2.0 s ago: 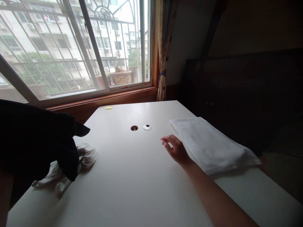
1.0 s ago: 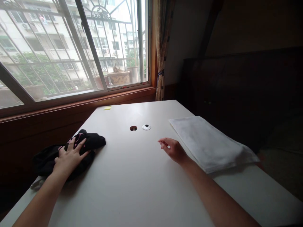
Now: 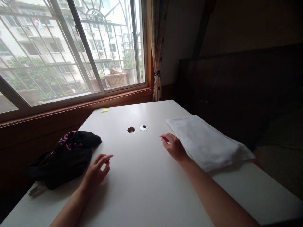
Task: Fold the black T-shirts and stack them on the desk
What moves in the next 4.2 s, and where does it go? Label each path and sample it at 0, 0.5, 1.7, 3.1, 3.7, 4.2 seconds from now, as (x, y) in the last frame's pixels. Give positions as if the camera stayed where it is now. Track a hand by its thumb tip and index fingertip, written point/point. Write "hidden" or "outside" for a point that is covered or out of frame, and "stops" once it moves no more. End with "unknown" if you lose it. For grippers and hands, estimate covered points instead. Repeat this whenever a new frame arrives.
left hand: (109, 163)/(114, 156) (99, 161)/(98, 150) (98, 163)/(97, 154) (102, 163)/(99, 164) (103, 164)/(101, 165) (104, 165)/(104, 163)
right hand: (164, 139)/(160, 138) (165, 139)/(161, 138) (161, 143)/(158, 142) (194, 137)/(193, 138) (190, 134)/(193, 133) (194, 133)/(194, 134)

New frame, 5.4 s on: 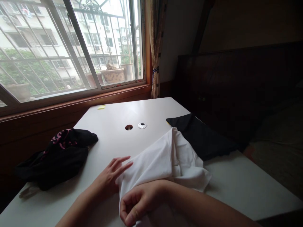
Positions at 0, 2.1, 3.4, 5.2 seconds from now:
white T-shirt: (163, 167) (138, 152) (150, 163) (54, 145)
left hand: (123, 176)/(132, 164) (86, 129)/(83, 128) (150, 150)/(146, 133) (45, 135)/(40, 135)
right hand: outside/(128, 221) (194, 124)/(195, 121) (163, 142)/(159, 138) (148, 152)/(143, 152)

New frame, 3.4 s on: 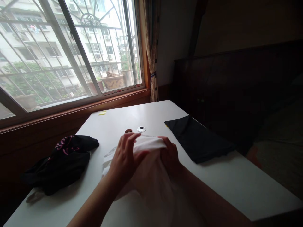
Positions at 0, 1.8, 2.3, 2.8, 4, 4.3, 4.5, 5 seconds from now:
white T-shirt: (144, 165) (58, 151) (63, 159) (69, 163) (64, 166) stops
plain black T-shirt: (198, 139) (198, 139) (198, 139) (198, 139) (198, 139) (198, 139) (189, 139) (190, 140)
left hand: (145, 152)/(141, 137) (50, 142)/(45, 142) (60, 136)/(45, 125) (81, 145)/(76, 137) (115, 164)/(124, 154) (116, 161)/(121, 152) (111, 159)/(114, 148) (105, 161)/(107, 150)
right hand: (159, 145)/(155, 141) (146, 155)/(141, 155) (147, 155)/(141, 156) (147, 156)/(141, 156) (177, 136)/(181, 131) (178, 137)/(181, 133) (181, 136)/(181, 135) (180, 134)/(178, 135)

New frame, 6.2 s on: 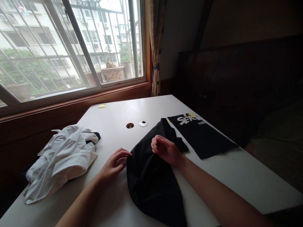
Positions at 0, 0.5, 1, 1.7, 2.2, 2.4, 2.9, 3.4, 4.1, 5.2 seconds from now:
plain black T-shirt: (154, 173) (153, 173) (141, 168) (133, 171) stops
left hand: (127, 163)/(132, 157) (132, 164)/(134, 163) (121, 156)/(121, 154) (130, 157)/(134, 157) (139, 163)/(140, 163) (139, 163)/(140, 164) (138, 167)/(139, 168) (137, 169)/(139, 171) (138, 168)/(140, 170) (139, 167)/(141, 169)
right hand: (157, 139)/(157, 145) (161, 136)/(164, 143) (161, 136)/(164, 143) (156, 140)/(157, 148) (149, 147)/(149, 155) (149, 147)/(149, 155) (148, 150)/(147, 159) (149, 151)/(147, 160) (148, 153)/(148, 159) (139, 167)/(143, 159)

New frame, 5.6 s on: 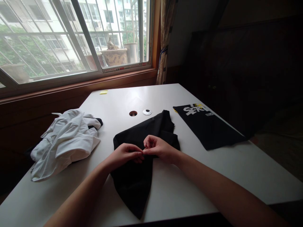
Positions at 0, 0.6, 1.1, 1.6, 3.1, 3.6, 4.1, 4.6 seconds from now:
left hand: (143, 154)/(145, 155) (143, 153)/(145, 154) (143, 154)/(145, 154) (143, 154)/(145, 155) (144, 151)/(143, 151) (134, 149)/(135, 150) (85, 149)/(86, 158) (89, 146)/(93, 145)

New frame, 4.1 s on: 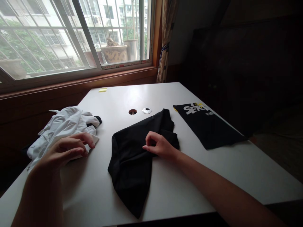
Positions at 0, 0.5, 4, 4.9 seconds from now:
plain black T-shirt: (138, 158) (138, 158) (149, 136) (68, 122)
left hand: (83, 147)/(83, 157) (87, 144)/(91, 143) (130, 135)/(134, 130) (71, 115)/(66, 111)
right hand: (144, 148)/(149, 145) (144, 147)/(149, 145) (205, 111)/(195, 117) (174, 119)/(171, 125)

